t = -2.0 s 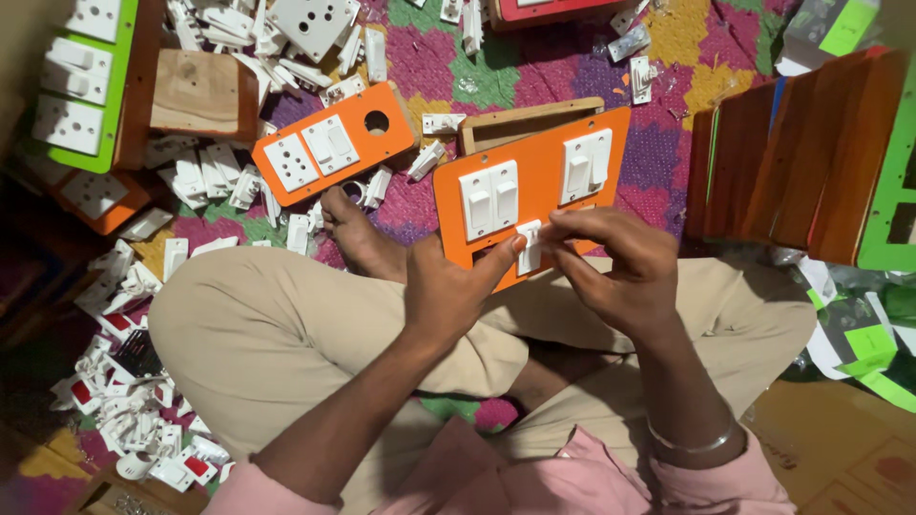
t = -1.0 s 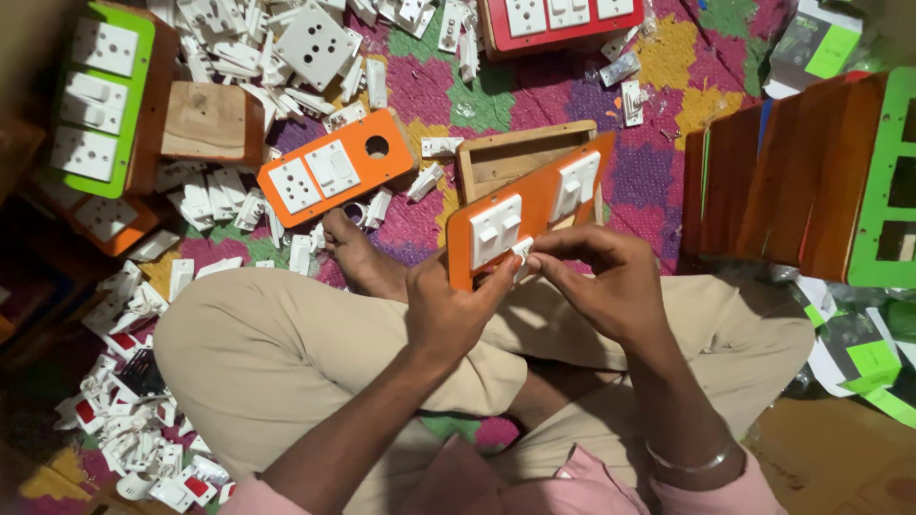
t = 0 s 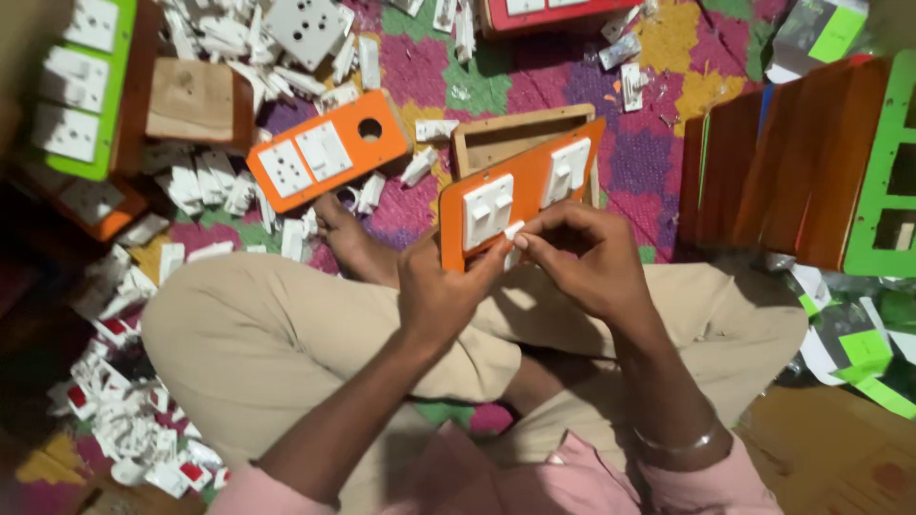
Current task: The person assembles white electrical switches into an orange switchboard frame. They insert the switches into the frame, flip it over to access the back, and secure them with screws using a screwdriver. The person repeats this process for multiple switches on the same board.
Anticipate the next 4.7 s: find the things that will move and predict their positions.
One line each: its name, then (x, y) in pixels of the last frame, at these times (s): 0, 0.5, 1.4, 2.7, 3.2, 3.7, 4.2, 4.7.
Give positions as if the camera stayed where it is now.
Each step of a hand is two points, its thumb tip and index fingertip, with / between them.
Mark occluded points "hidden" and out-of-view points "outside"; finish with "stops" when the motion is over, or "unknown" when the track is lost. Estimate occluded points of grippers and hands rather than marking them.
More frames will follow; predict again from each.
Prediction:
orange switchboard plate with white switches: (524, 193) (461, 167) (442, 149) (469, 162) (475, 161) (468, 156) (497, 156) (507, 193)
left hand: (506, 241)/(488, 218) (447, 209)/(426, 193) (433, 198)/(378, 174) (463, 211)/(451, 197) (468, 214)/(457, 199) (457, 210)/(449, 198) (508, 312)/(525, 233) (496, 294)/(536, 248)
right hand: (524, 240)/(525, 232) (646, 169)/(647, 177) (531, 190)/(556, 175) (518, 258)/(509, 236) (512, 257)/(505, 240) (593, 204)/(628, 154) (610, 191)/(601, 154) (622, 188)/(603, 167)

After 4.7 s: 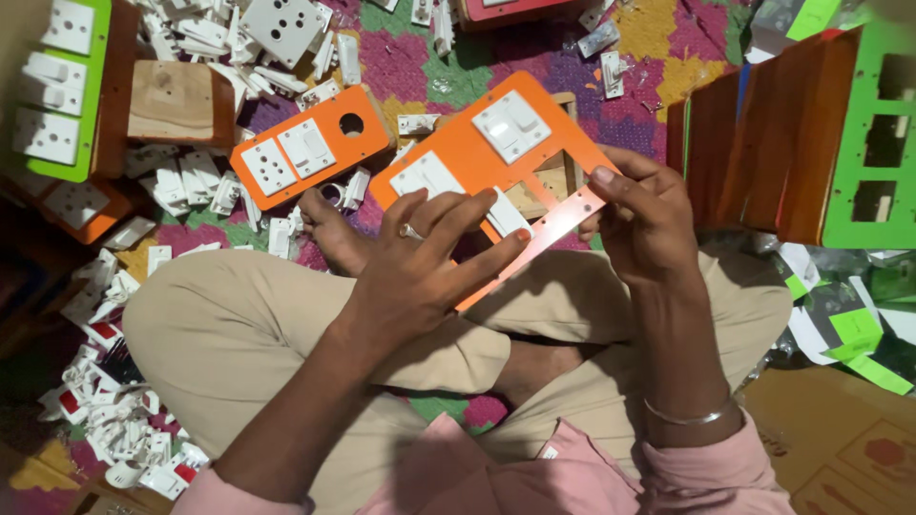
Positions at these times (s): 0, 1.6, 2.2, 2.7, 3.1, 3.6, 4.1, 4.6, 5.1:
orange switchboard plate with white switches: (490, 183) (421, 118) (489, 150) (499, 154) (501, 155) (504, 153) (502, 150) stops
left hand: (483, 284)/(519, 235) (372, 114)/(383, 92) (423, 184)/(448, 159) (430, 190)/(453, 165) (429, 189)/(456, 167) (435, 191)/(463, 167) (434, 193)/(458, 167) (425, 190)/(453, 165) (419, 190)/(453, 167)

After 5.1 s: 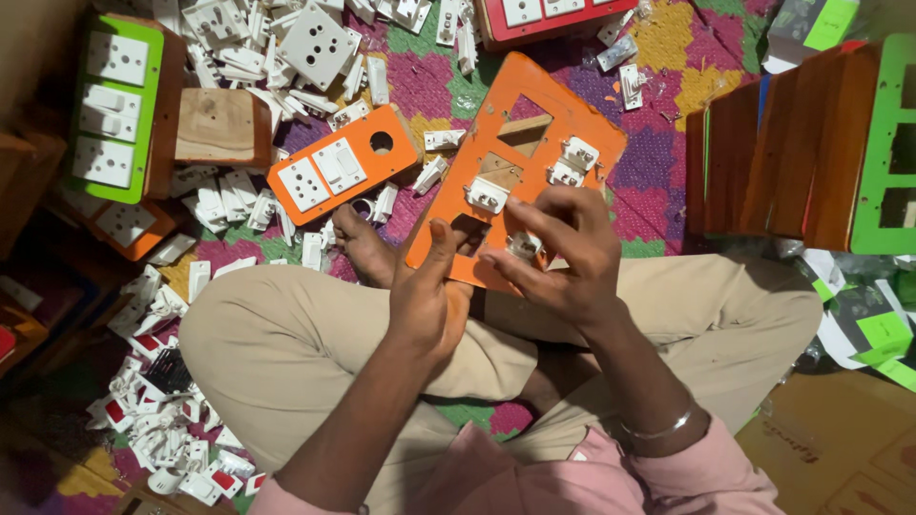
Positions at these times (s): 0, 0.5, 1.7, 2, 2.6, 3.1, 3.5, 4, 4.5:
orange switchboard plate with white switches: (515, 175) (512, 173) (438, 150) (465, 168) (513, 191) (521, 221) (520, 313) (474, 259) (472, 229)
left hand: (432, 225)/(465, 198) (429, 224)/(460, 193) (372, 208)/(375, 177) (397, 206)/(414, 179) (482, 247)/(486, 201) (487, 245)/(504, 210) (464, 271)/(513, 265) (482, 273)/(507, 252) (480, 263)/(495, 253)
right hand: (495, 249)/(525, 215) (488, 257)/(524, 211) (513, 192)/(515, 182) (568, 154)/(577, 147) (511, 223)/(524, 176) (544, 223)/(550, 207) (586, 239)/(582, 227) (576, 279)/(565, 271) (558, 282)/(545, 274)

